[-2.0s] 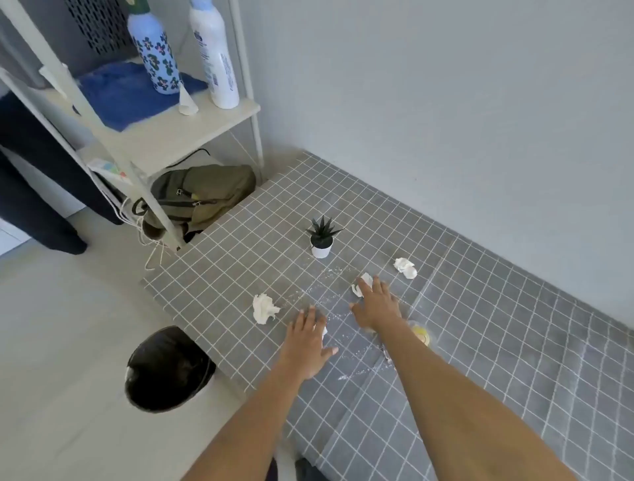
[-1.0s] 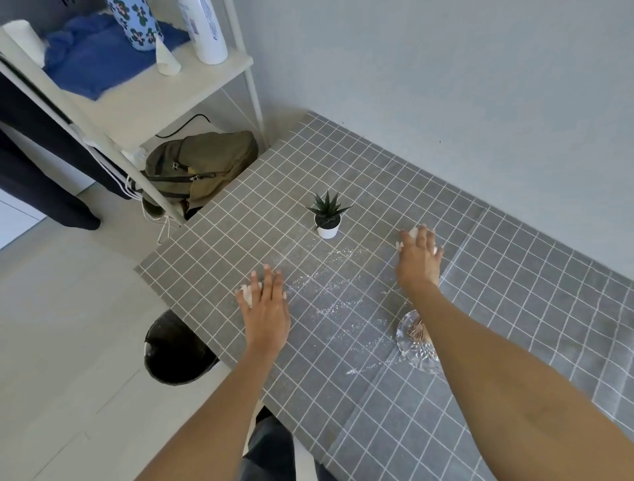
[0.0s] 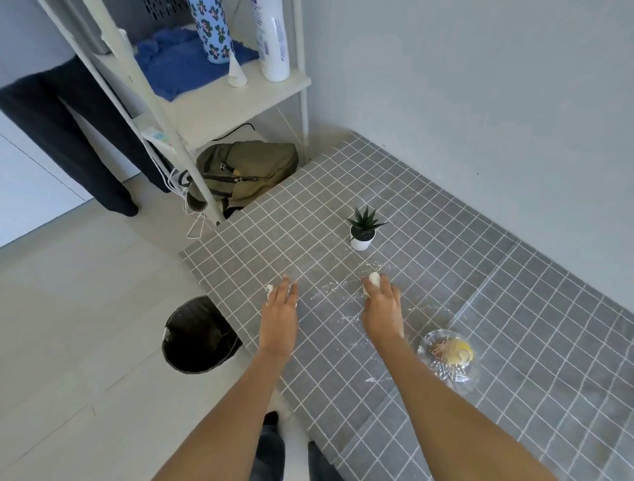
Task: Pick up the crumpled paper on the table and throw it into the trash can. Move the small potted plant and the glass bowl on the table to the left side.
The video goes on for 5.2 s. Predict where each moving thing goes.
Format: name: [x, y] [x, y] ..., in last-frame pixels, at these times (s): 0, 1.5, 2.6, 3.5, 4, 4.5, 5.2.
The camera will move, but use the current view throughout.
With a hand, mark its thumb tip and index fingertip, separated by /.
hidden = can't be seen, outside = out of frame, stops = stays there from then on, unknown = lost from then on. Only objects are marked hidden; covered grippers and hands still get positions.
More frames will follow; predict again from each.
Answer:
crumpled white paper: [269, 291] [112, 315] hidden hidden hidden hidden hidden
crumpled white paper: [374, 280] [164, 303] hidden hidden hidden hidden hidden
left hand: [290, 305]/[292, 275] [127, 318]/[129, 302] [165, 319]/[160, 304] [79, 297]/[79, 270] [168, 263]/[171, 231] [308, 298]/[312, 261] [371, 312]/[376, 279]
right hand: [375, 299]/[365, 275] [169, 318]/[162, 302] [189, 328]/[192, 308] [124, 301]/[136, 271] [217, 286]/[236, 254] [360, 347]/[386, 318] [435, 366]/[481, 353]

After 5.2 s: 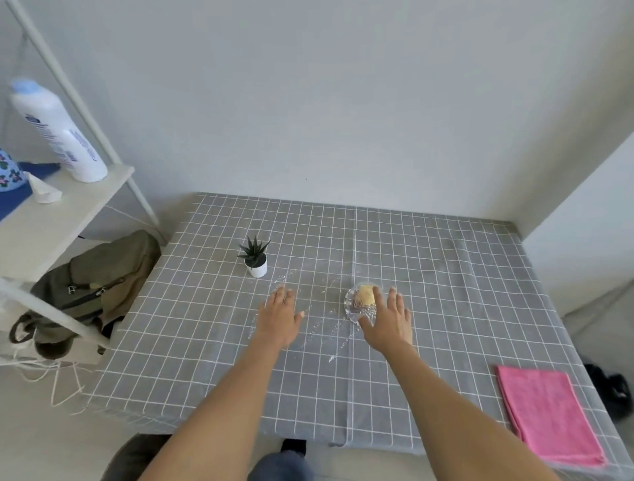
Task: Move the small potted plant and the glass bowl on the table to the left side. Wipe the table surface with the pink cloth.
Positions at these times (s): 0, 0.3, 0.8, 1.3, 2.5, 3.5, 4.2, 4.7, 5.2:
small plant in white pot: [256, 260] [256, 260] [256, 260] [264, 259] [197, 292] [180, 286] stops
glass bowl with yellow item: [363, 303] [363, 303] [363, 303] [365, 303] [276, 264] [206, 260] stops
left hand: [301, 308]/[289, 285] [288, 301]/[275, 279] [274, 278]/[241, 265] [273, 266]/[257, 254] [212, 294]/[188, 291] [197, 284]/[176, 288] [210, 315]/[182, 312] [265, 303]/[241, 289] [346, 317]/[330, 292]
right hand: [361, 311]/[379, 283] [347, 316]/[377, 281] [341, 313]/[376, 286] [342, 311]/[376, 284] [262, 281]/[278, 245] [200, 278]/[205, 239] [238, 277]/[248, 245] [314, 288]/[325, 263] [410, 330]/[428, 308]

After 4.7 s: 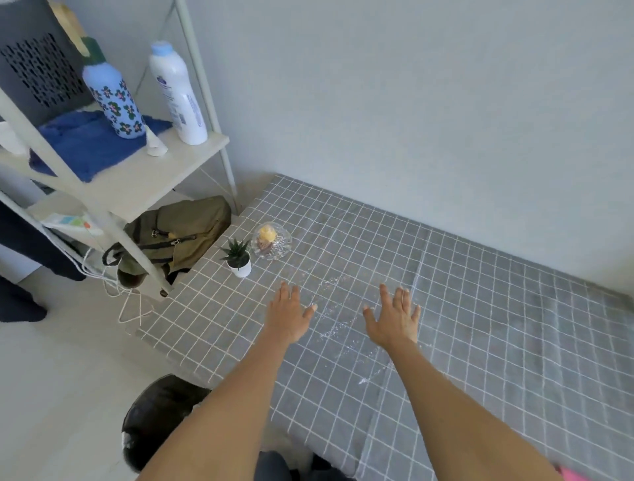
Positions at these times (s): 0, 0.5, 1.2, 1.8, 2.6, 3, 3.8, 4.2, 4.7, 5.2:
folded pink cloth: [572, 475] [572, 475] [572, 475] [572, 475] outside outside outside [447, 392] [367, 298] [359, 324]
left hand: [313, 302]/[294, 280] [393, 346]/[382, 313] [504, 469]/[480, 416] outside outside outside outside/[574, 449] [427, 400]/[437, 357] [341, 293]/[351, 261] [325, 334]/[340, 309]
right hand: [366, 303]/[385, 280] [463, 388]/[494, 371] outside outside outside outside outside [501, 419]/[502, 371] [401, 306]/[402, 268] [378, 356]/[378, 317]

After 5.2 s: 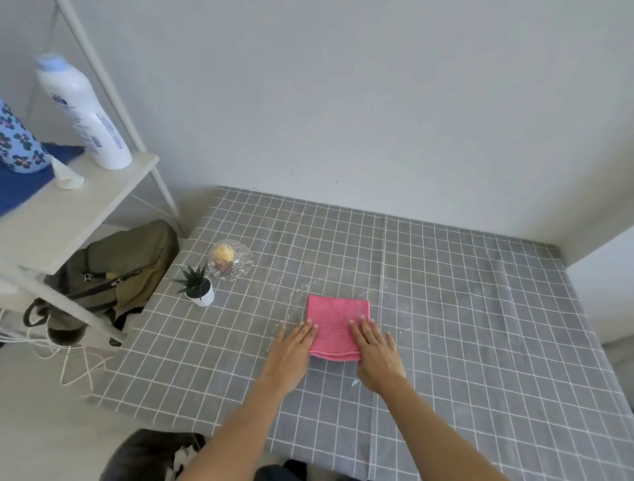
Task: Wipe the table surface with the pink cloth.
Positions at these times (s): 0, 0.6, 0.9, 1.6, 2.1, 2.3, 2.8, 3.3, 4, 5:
folded pink cloth: [337, 326] [335, 335] [335, 333] [337, 336] [364, 343] [365, 345] [283, 337] [322, 340] [289, 339] [321, 349]
left hand: [306, 346]/[316, 317] [289, 346]/[293, 311] [267, 312]/[263, 288] [257, 316]/[255, 292] [256, 316]/[256, 292] [255, 314]/[256, 291] [237, 313]/[241, 289] stops
right hand: [363, 354]/[355, 316] [351, 366]/[355, 324] [309, 327]/[324, 299] [310, 327]/[319, 302] [343, 325]/[356, 305] [348, 326]/[356, 306] [262, 325]/[270, 302] [308, 324]/[316, 303] [274, 325]/[281, 303] [307, 333]/[315, 311]

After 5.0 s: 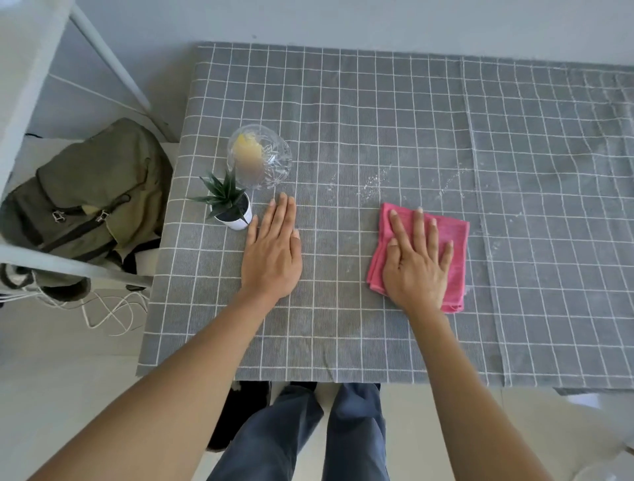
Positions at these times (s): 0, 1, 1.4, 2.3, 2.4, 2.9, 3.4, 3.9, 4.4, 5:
folded pink cloth: [420, 258] [367, 273] [398, 269] [371, 257] [387, 253] [400, 225] [393, 199] [383, 201] [365, 201] [364, 212]
left hand: [290, 231]/[286, 197] [292, 230]/[286, 196] [290, 230]/[286, 197] [293, 230]/[287, 196] [297, 224]/[290, 192] [309, 200]/[304, 170] [304, 202]/[301, 169] stops
right hand: [394, 240]/[396, 211] [336, 258]/[340, 224] [371, 251]/[378, 220] [340, 246]/[336, 216] [359, 238]/[360, 208] [374, 201]/[382, 173] [365, 181]/[370, 152] [356, 184]/[358, 155] [336, 186]/[335, 156] [333, 201]/[333, 171]

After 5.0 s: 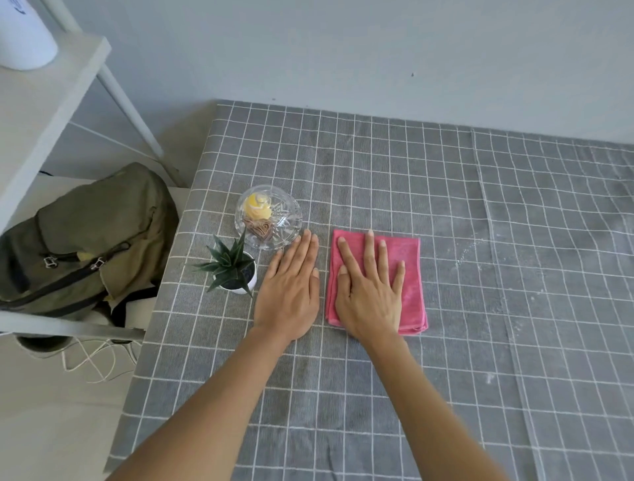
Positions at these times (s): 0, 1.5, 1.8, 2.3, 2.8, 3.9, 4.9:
folded pink cloth: [376, 282] [445, 268] [431, 270] [448, 283] [399, 285] [383, 292] [407, 292]
right hand: [344, 267]/[345, 235] [420, 246]/[428, 218] [401, 248]/[410, 219] [422, 260]/[429, 233] [370, 269]/[370, 237] [348, 277]/[351, 244] [375, 273]/[380, 242]

